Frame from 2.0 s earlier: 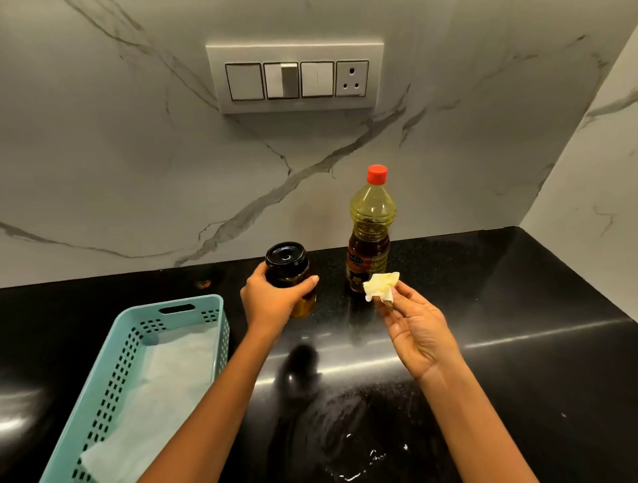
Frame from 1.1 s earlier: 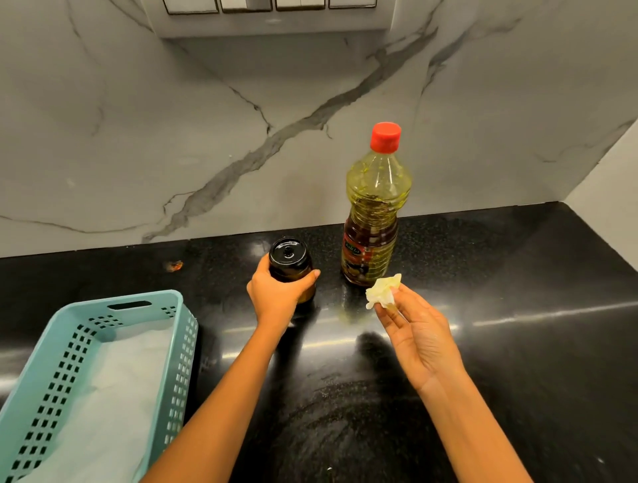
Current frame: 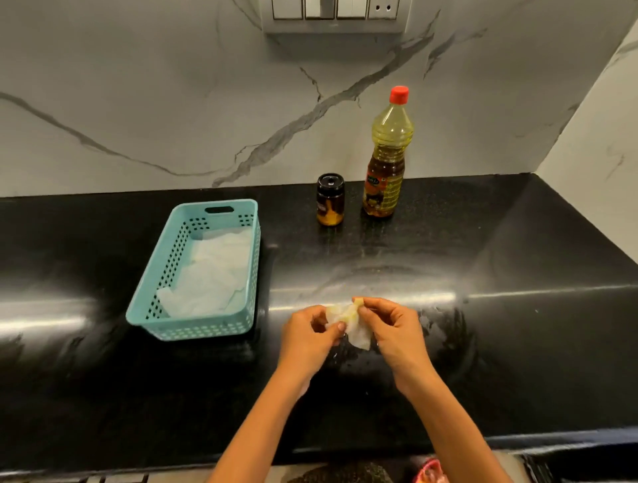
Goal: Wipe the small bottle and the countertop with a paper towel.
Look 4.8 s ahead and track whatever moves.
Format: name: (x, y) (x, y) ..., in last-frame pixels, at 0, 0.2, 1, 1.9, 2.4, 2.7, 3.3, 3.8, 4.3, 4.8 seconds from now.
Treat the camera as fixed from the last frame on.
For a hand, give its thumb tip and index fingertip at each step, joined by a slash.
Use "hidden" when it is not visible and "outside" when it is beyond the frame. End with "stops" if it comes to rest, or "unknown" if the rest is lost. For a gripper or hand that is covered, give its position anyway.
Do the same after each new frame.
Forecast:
stained white paper towel: (349, 322) (353, 354) (345, 381) (311, 354) (356, 330) (413, 380) (464, 381) (448, 381) (413, 322) (431, 272)
left hand: (345, 325)/(346, 318) (331, 351)/(341, 347) (257, 385)/(243, 364) (261, 383)/(237, 348) (262, 385)/(238, 345) (263, 388)/(240, 349) (294, 369)/(274, 338) (293, 371)/(273, 339) stops
right hand: (358, 309)/(351, 298) (363, 346)/(357, 334) (335, 390)/(347, 360) (287, 398)/(295, 353) (330, 359)/(343, 320) (400, 419)/(406, 366) (446, 416)/(446, 361) (433, 430)/(424, 372) (397, 367)/(396, 321) (403, 288)/(413, 264)

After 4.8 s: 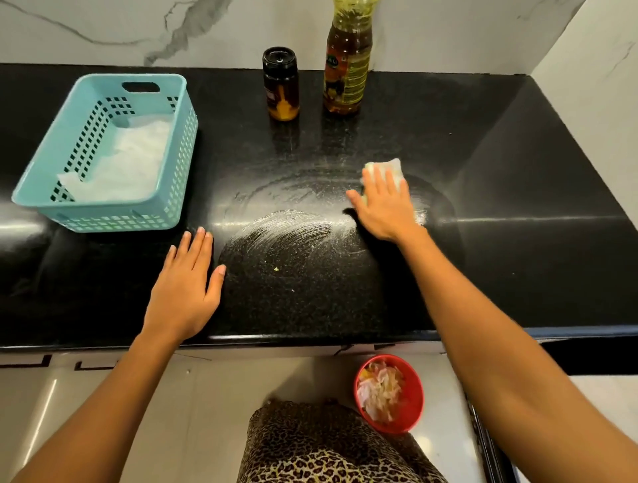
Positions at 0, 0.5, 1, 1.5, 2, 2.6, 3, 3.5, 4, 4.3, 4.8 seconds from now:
stained white paper towel: (384, 175) (420, 175) (372, 203) (282, 179) (324, 152) (304, 143) (268, 197) (222, 195) (316, 225) (266, 296) (224, 295)
left hand: (222, 268)/(204, 234) (222, 265)/(205, 232) (222, 265)/(205, 231) (222, 265)/(206, 232) (222, 265)/(206, 232) (220, 263)/(206, 230) (221, 263)/(207, 230) (220, 263)/(205, 230) (205, 279)/(188, 242) (192, 291)/(175, 251) (186, 289)/(168, 246)
right hand: (351, 191)/(368, 167) (388, 186)/(401, 164) (354, 232)/(356, 199) (270, 215)/(272, 185) (300, 170)/(312, 148) (286, 159)/(298, 138) (267, 219)/(257, 195) (234, 216)/(224, 190) (303, 244)/(309, 213) (267, 326)/(272, 287) (214, 334)/(216, 295)

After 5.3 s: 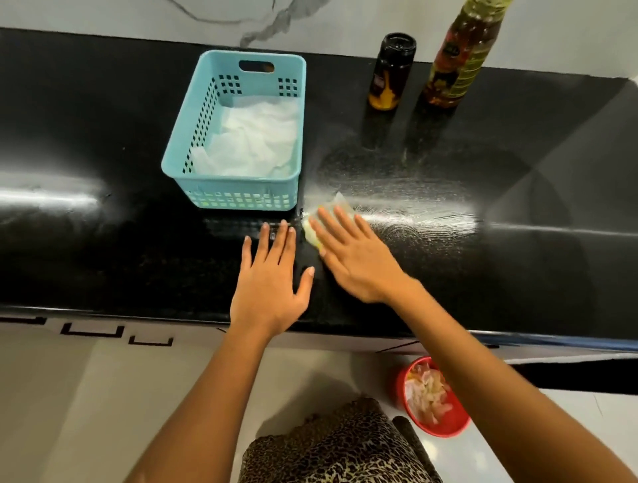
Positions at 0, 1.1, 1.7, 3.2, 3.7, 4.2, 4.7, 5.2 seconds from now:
stained white paper towel: (327, 220) (355, 178) (362, 259) (378, 277) (475, 263) (493, 241) (452, 300) (500, 289)
left hand: (311, 267)/(289, 228) (310, 266)/(289, 229) (260, 270)/(236, 232) (298, 275)/(282, 237) (348, 263)/(336, 229) (317, 268)/(306, 236) (315, 269)/(305, 235) (392, 260)/(370, 222)
right hand: (326, 254)/(317, 221) (350, 197)/(343, 171) (359, 288)/(349, 248) (378, 314)/(376, 278) (458, 284)/(463, 248) (456, 257)/(467, 227) (450, 334)/(440, 290) (503, 316)/(495, 273)

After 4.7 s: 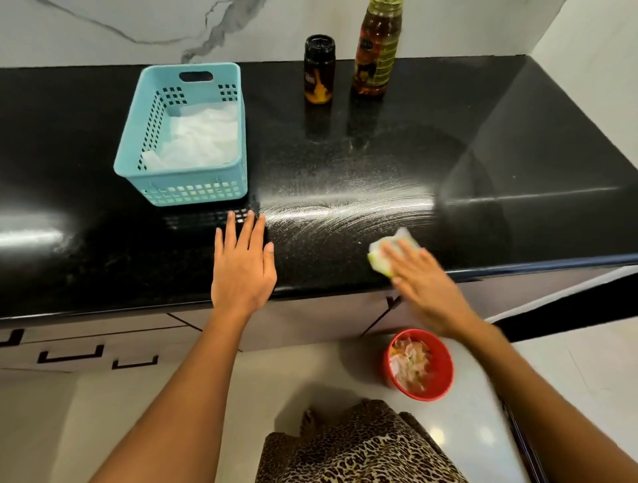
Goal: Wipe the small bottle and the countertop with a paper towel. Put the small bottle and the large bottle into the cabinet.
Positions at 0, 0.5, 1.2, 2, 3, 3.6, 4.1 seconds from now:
stained white paper towel: (391, 251) (428, 235) (472, 176) (508, 272) (454, 359) hidden hidden
left hand: (268, 243)/(258, 217) (333, 223)/(312, 196) (374, 210)/(346, 187) (485, 274)/(491, 241) (450, 361)/(452, 352) (480, 352)/(484, 344) (585, 262)/(590, 233)
right hand: (393, 280)/(381, 246) (431, 255)/(425, 224) (459, 186)/(459, 167) (513, 278)/(515, 270) (462, 371)/(461, 363) (495, 359)/(491, 353) (634, 259)/(632, 254)

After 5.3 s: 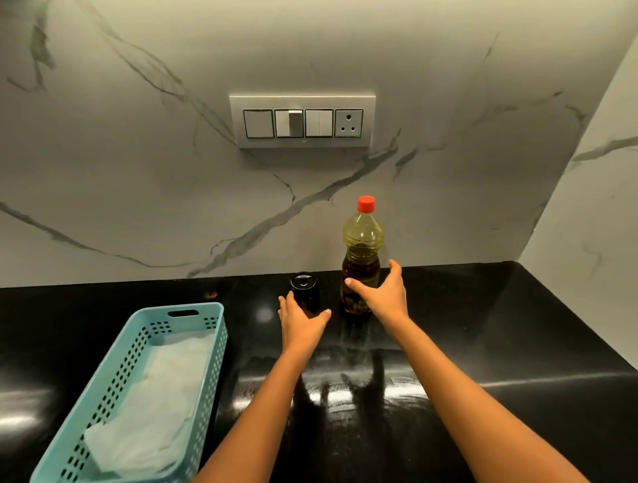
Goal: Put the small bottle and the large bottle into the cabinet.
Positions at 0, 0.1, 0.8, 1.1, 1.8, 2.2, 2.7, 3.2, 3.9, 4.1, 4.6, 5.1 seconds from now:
small dark bottle with black lid: (305, 295) (305, 295) (304, 297) (298, 306) outside outside outside outside outside stops
large oil bottle with red cap: (362, 257) (362, 257) (362, 259) (367, 260) (416, 428) outside outside outside (431, 465) stops
left hand: (331, 308)/(293, 288) (332, 303)/(291, 285) (322, 300)/(296, 288) (318, 311)/(291, 297) outside/(275, 470) outside outside outside (361, 337)/(214, 154) unknown
right hand: (347, 277)/(389, 257) (346, 273)/(386, 254) (338, 275)/(368, 256) (341, 283)/(373, 259) outside/(422, 437) outside outside outside unknown

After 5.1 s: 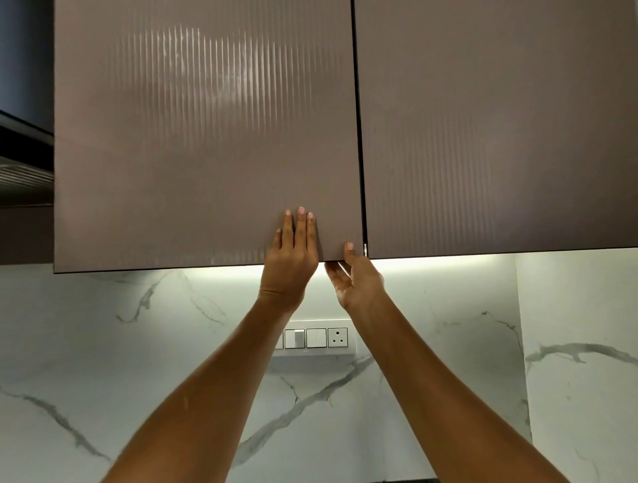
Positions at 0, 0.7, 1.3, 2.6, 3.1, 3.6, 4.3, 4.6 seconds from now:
brown ribbed cabinet door: (207, 129) (86, 14) hidden hidden hidden hidden hidden hidden
left hand: (294, 266)/(300, 224) (266, 257)/(262, 201) unknown
right hand: (341, 244)/(345, 252) (309, 244)/(322, 251) unknown

